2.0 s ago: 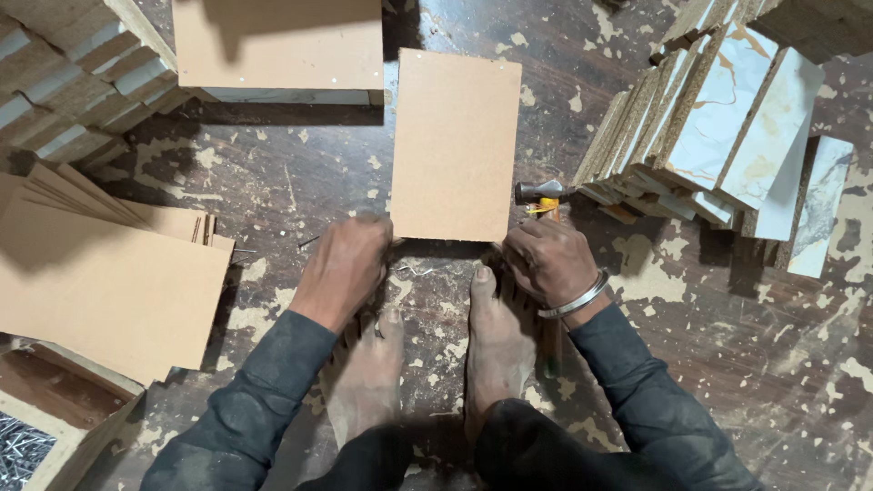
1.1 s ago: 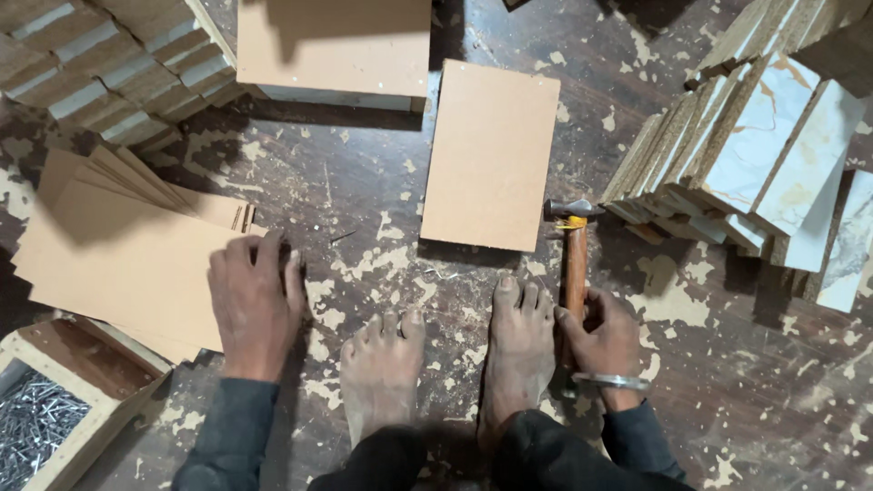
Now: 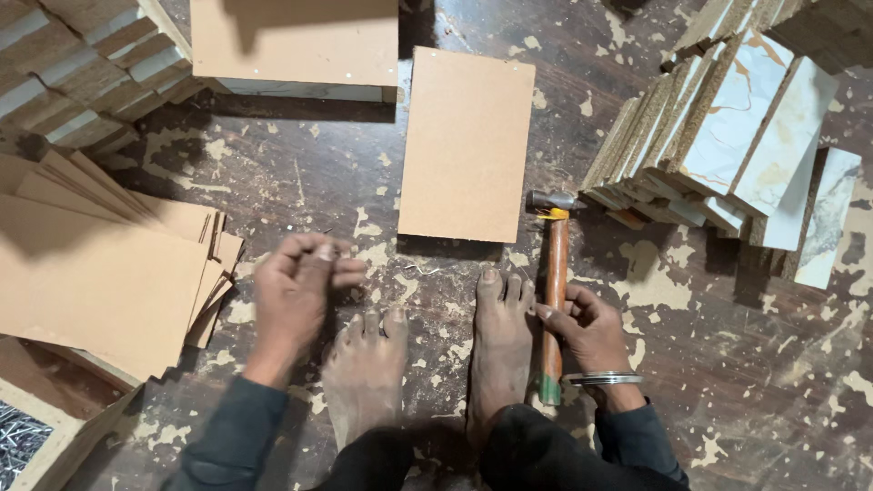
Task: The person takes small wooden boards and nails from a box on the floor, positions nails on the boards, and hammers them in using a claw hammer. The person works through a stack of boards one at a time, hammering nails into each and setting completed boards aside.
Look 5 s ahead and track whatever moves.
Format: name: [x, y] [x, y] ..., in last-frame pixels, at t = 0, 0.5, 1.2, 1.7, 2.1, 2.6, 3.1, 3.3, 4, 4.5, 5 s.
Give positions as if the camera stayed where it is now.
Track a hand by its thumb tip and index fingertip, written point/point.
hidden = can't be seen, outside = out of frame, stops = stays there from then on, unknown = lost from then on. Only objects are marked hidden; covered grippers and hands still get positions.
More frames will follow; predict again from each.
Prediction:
hammer with wooden handle: [557, 276] [552, 282] [556, 280] [553, 280] [569, 287] [582, 292] [556, 303] [549, 304] [571, 295] [580, 238] [580, 238]
small steel nail: hidden hidden hidden [461, 311] [478, 282] [501, 242] stops
left hand: [324, 247]/[336, 243] [390, 274]/[391, 262] [443, 261]/[442, 261] [462, 308]/[475, 292] [442, 308]/[456, 299] [483, 249]/[495, 235] [493, 241]/[484, 231] [490, 239]/[484, 232] [483, 248]/[475, 231] [395, 242]/[406, 221] [377, 231]/[405, 216]
right hand: [544, 310]/[548, 296] [535, 314]/[538, 299] [546, 322]/[529, 309] [537, 318]/[525, 307] [562, 328]/[538, 330] [568, 366]/[566, 353] [557, 371]/[567, 352] [554, 368]/[565, 351] [555, 347]/[555, 357] [496, 243]/[512, 226] [512, 239]/[516, 233]

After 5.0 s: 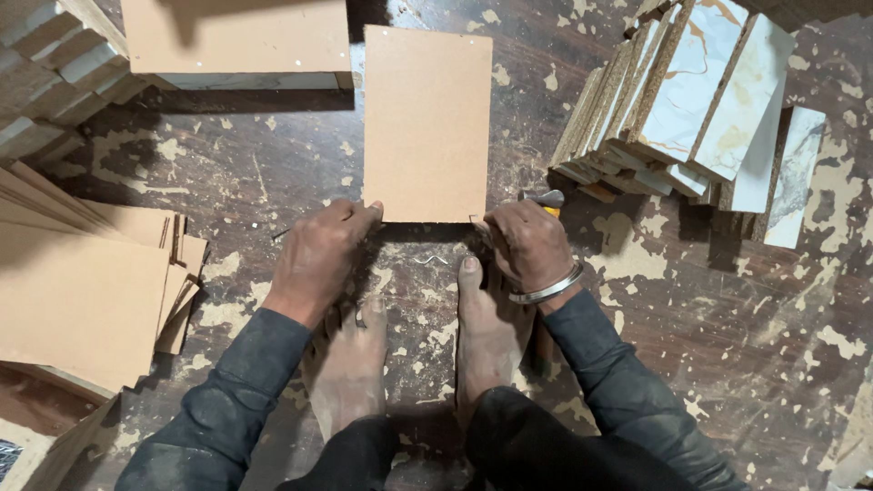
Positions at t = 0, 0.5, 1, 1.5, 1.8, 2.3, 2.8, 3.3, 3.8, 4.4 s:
hammer with wooden handle: [551, 211] [551, 211] [548, 272] [553, 283] [526, 277] [551, 275] [556, 296] [527, 253] [532, 280] [520, 292]
left hand: [351, 222]/[378, 205] [350, 223]/[373, 201] [350, 222]/[369, 211] [344, 230]/[368, 214] [347, 229]/[368, 215] [342, 227]/[369, 213] [347, 228]/[367, 216] [361, 228]/[374, 219] [313, 252]/[304, 228] [251, 300]/[223, 281]
right hand: [488, 221]/[491, 214] [482, 223]/[497, 210] [540, 302]/[539, 283] [542, 332]/[538, 323] [535, 330]/[538, 323] [551, 322]/[557, 320] [543, 328]/[544, 307] [536, 307]/[548, 294] [535, 327]/[537, 327] [534, 338]/[538, 332]

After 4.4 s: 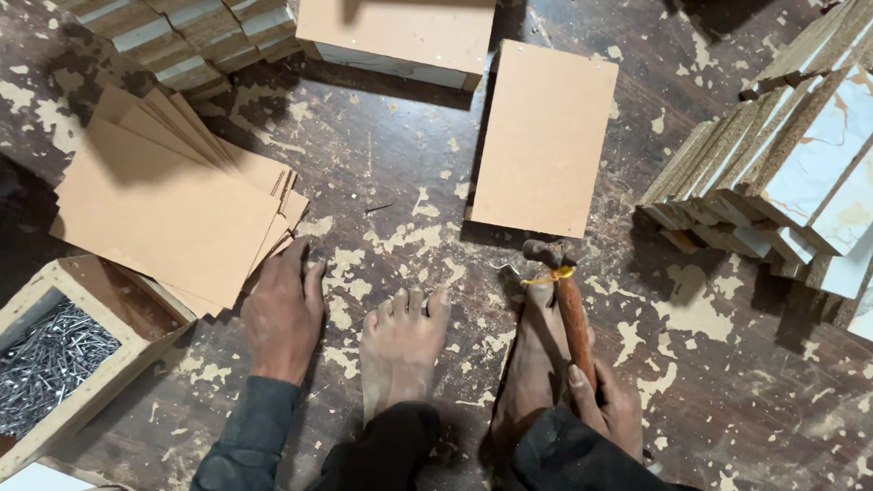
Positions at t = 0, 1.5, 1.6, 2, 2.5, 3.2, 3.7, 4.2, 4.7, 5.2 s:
hammer with wooden handle: [574, 321] [520, 323] [523, 324] [554, 327] [553, 328] [565, 320] [569, 312] [569, 309] [568, 304] [554, 287]
stack of thin tan sheets: [175, 205] [175, 205] [175, 205] [162, 191] [154, 189] [179, 196] stops
small steel nail: hidden hidden hidden hidden hidden hidden [458, 249] [467, 245] [474, 227] [488, 220]
right hand: [575, 370]/[579, 365] [521, 371]/[529, 357] [527, 372]/[535, 359] [554, 373]/[560, 357] [554, 373]/[558, 357] [561, 371]/[567, 355] [562, 362]/[568, 345] [562, 362]/[567, 347] [564, 360]/[571, 337] [563, 344]/[569, 318]

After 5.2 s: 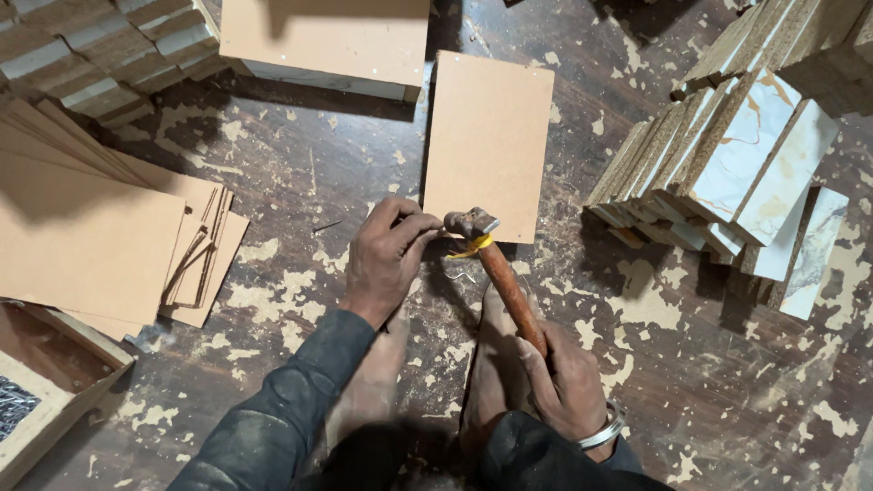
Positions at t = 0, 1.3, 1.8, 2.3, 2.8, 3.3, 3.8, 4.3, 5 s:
hammer with wooden handle: [510, 292] [508, 290] [540, 291] [481, 284] [583, 326] [635, 330] stops
tan panel with side boards attached: [487, 147] [487, 147] [487, 146] [487, 146] [485, 148] [481, 165] [477, 153] [489, 191] [493, 164]
white laminated chipboard strip: [785, 218] [785, 218] [785, 218] [785, 218] [785, 218] [785, 218] [778, 282] [528, 297] [478, 234]
left hand: [434, 236]/[434, 223] [429, 242]/[428, 213] [426, 241]/[427, 217] [416, 238]/[415, 194] [438, 228]/[431, 211] [387, 151]/[387, 117] [405, 216]/[412, 153] [401, 218]/[417, 177] [399, 212]/[419, 171]
right hand: [525, 346]/[530, 320] [533, 344]/[537, 328] [538, 335]/[540, 325] [507, 335]/[509, 304] [579, 365]/[558, 382] [726, 274]/[788, 273] [754, 353]/[752, 346] [573, 338]/[572, 322] [534, 257]/[542, 255]

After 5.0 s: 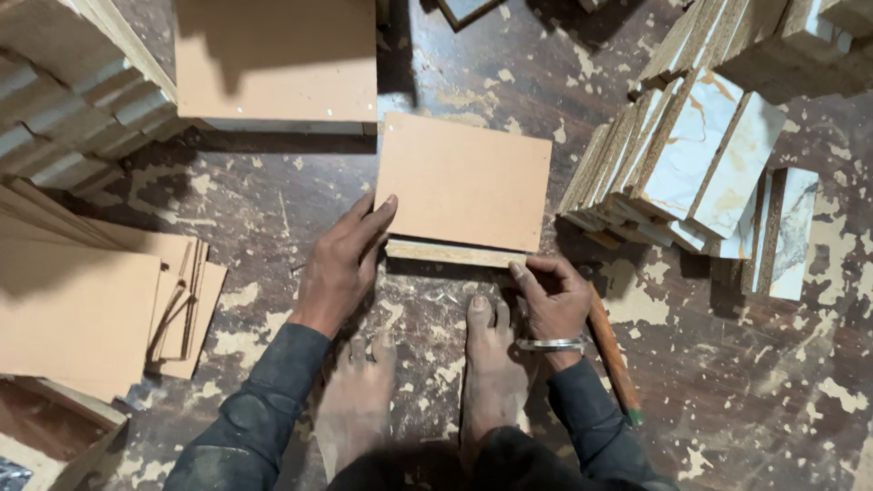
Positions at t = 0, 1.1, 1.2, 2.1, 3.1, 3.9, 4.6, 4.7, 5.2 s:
left hand: [379, 239]/[392, 198] [397, 250]/[388, 207] [394, 247]/[387, 208] [393, 244]/[391, 212] [388, 238]/[393, 211] [238, 332]/[230, 309] [90, 429]/[30, 404] [96, 428]/[26, 406] [57, 433]/[53, 427]
right hand: [519, 267]/[527, 263] [514, 259]/[525, 263] [517, 257]/[523, 262] [525, 250]/[533, 240] [527, 261]/[546, 259] [528, 330]/[529, 314] [480, 314]/[476, 305] [481, 314]/[480, 306] [483, 315]/[485, 309]

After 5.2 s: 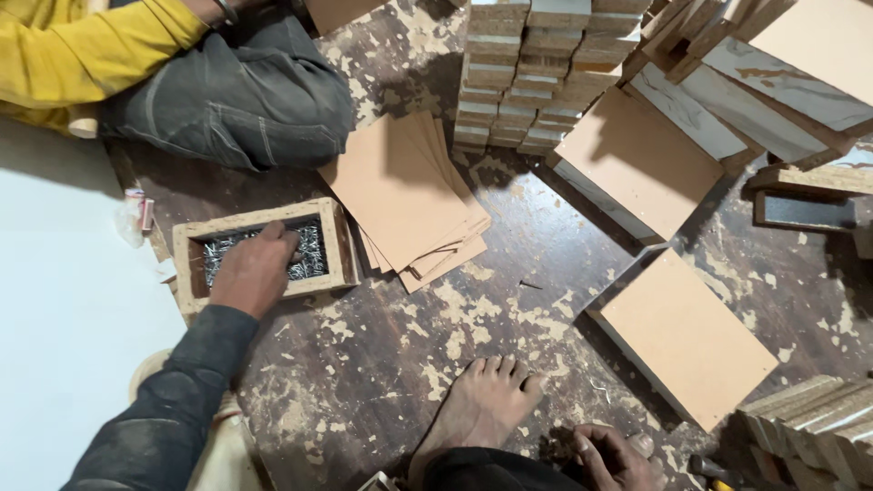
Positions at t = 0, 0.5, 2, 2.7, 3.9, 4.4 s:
handful of steel nails: hidden hidden hidden hidden [289, 247] [539, 342]
left hand: [289, 254]/[289, 249] [278, 257]/[288, 244] [325, 271]/[304, 243] [330, 274]/[318, 257] [309, 235]/[304, 263] [539, 301]/[522, 320]
right hand: [578, 432]/[580, 428] [588, 427]/[586, 418] [368, 295]/[355, 241] [353, 309]/[337, 245] [387, 290]/[393, 247] [546, 309]/[524, 308]

